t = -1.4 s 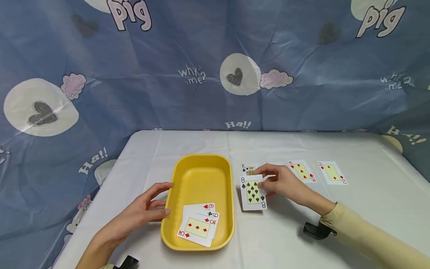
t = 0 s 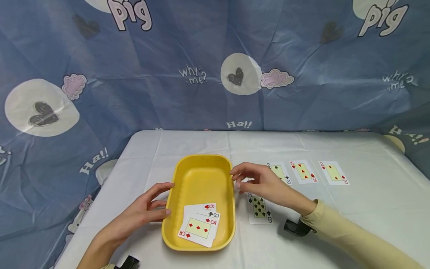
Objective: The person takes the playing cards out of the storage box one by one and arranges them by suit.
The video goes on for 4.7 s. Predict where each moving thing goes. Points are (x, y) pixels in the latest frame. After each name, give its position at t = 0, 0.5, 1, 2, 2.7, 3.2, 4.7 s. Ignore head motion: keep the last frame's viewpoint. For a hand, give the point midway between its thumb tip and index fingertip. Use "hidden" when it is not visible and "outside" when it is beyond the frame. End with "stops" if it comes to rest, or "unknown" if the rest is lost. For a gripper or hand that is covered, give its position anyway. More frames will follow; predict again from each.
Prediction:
three of diamonds playing card: (199, 228) (199, 228) (199, 228) (198, 230) (191, 203) (181, 201) (210, 155)
right hand: (229, 181) (192, 202) (189, 209) (189, 219) (189, 193) (189, 185) (216, 144)

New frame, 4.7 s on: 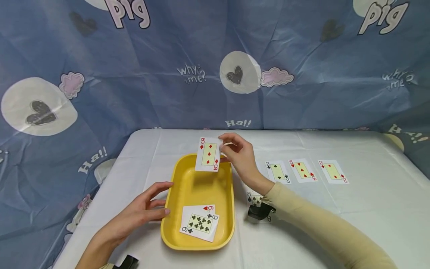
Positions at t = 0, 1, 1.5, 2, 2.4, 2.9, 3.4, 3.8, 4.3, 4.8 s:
three of diamonds playing card: (209, 155) (278, 162) (310, 170) (341, 190) (350, 201) (353, 203) stops
right hand: (215, 143) (279, 149) (311, 157) (340, 176) (347, 190) (346, 191) (326, 178) (290, 172) (237, 179) (195, 201)

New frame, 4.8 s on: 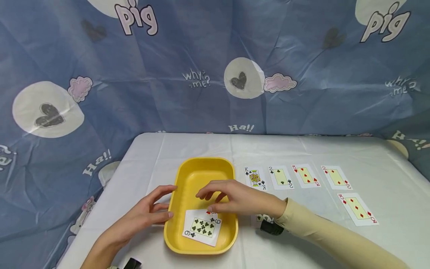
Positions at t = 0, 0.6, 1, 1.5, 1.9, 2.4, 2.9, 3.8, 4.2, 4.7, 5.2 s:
nine of clubs playing card: (203, 228) (201, 229) (198, 230) (194, 211) (194, 184) (204, 165) (231, 160) (291, 201) (294, 207) (295, 208) (293, 201)
right hand: (199, 204) (192, 220) (192, 224) (187, 199) (191, 173) (208, 155) (236, 150) (289, 188) (291, 196) (290, 194) (264, 183)

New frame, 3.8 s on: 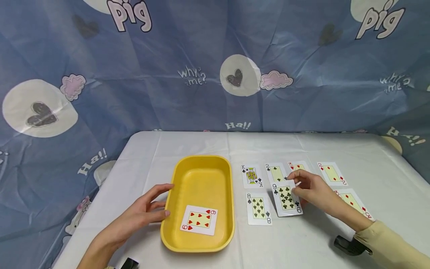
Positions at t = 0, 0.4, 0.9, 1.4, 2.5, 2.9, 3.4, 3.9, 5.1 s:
six of hearts playing card: (199, 220) (199, 220) (199, 220) (199, 220) (199, 220) (199, 220) (196, 222) (198, 224) (193, 185)
right hand: (286, 186) (288, 193) (286, 191) (260, 181) (189, 209) (190, 216) (190, 217) (192, 218) (186, 172)

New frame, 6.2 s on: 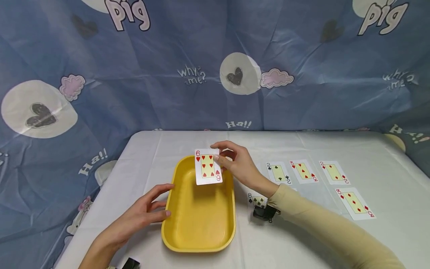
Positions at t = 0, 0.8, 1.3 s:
six of hearts playing card: (208, 167) (268, 168) (304, 181)
right hand: (208, 153) (267, 155) (301, 168)

